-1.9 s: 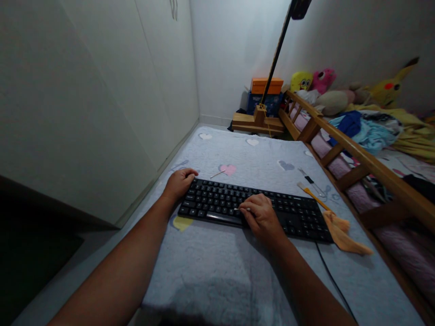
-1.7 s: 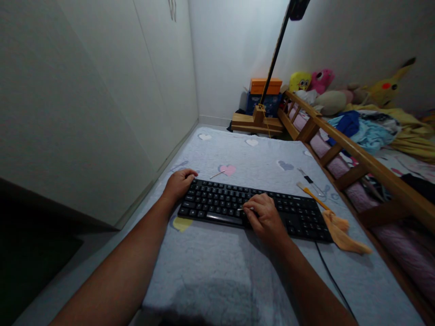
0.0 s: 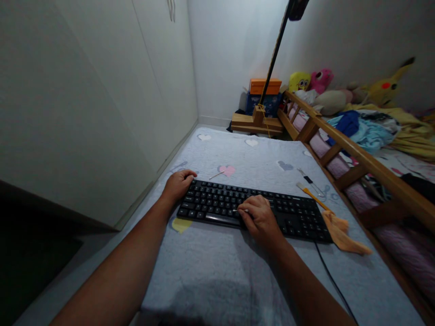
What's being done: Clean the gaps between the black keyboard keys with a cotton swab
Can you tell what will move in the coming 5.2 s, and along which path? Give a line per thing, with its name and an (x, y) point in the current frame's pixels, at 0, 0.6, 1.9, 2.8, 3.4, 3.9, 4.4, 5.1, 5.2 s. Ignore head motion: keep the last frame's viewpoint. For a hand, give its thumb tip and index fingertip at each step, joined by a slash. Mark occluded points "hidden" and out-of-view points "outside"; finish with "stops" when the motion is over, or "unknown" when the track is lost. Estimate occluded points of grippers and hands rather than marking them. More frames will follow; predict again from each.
right hand: (241, 210)/(237, 215) (243, 212)/(241, 219) (246, 212)/(245, 219) (246, 207)/(243, 212) (241, 208)/(238, 213) (239, 212)/(237, 218) (240, 209)/(237, 215) stops

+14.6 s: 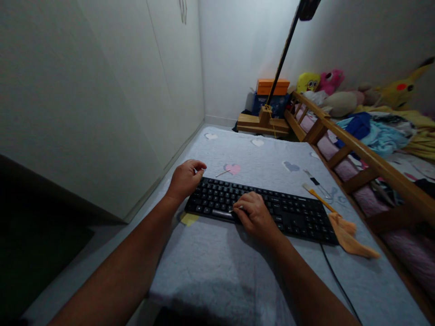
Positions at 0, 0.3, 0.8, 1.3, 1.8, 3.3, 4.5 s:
cotton swab: (236, 210) (233, 210) (233, 208) (229, 206) (224, 199) (225, 203) (235, 204)
orange cloth: (349, 237) (349, 237) (349, 237) (349, 237) (349, 237) (348, 233) (341, 230)
left hand: (202, 171)/(206, 170) (213, 190)/(216, 190) (226, 208)/(231, 205) (227, 210)/(235, 193) (224, 205)/(228, 206) (227, 203)/(228, 206) (237, 204)/(240, 206)
right hand: (235, 208)/(232, 214) (232, 209)/(229, 214) (233, 208)/(232, 210) (231, 209)/(231, 214) (258, 206)/(254, 210) (359, 215)/(350, 213) (339, 217)/(336, 215)

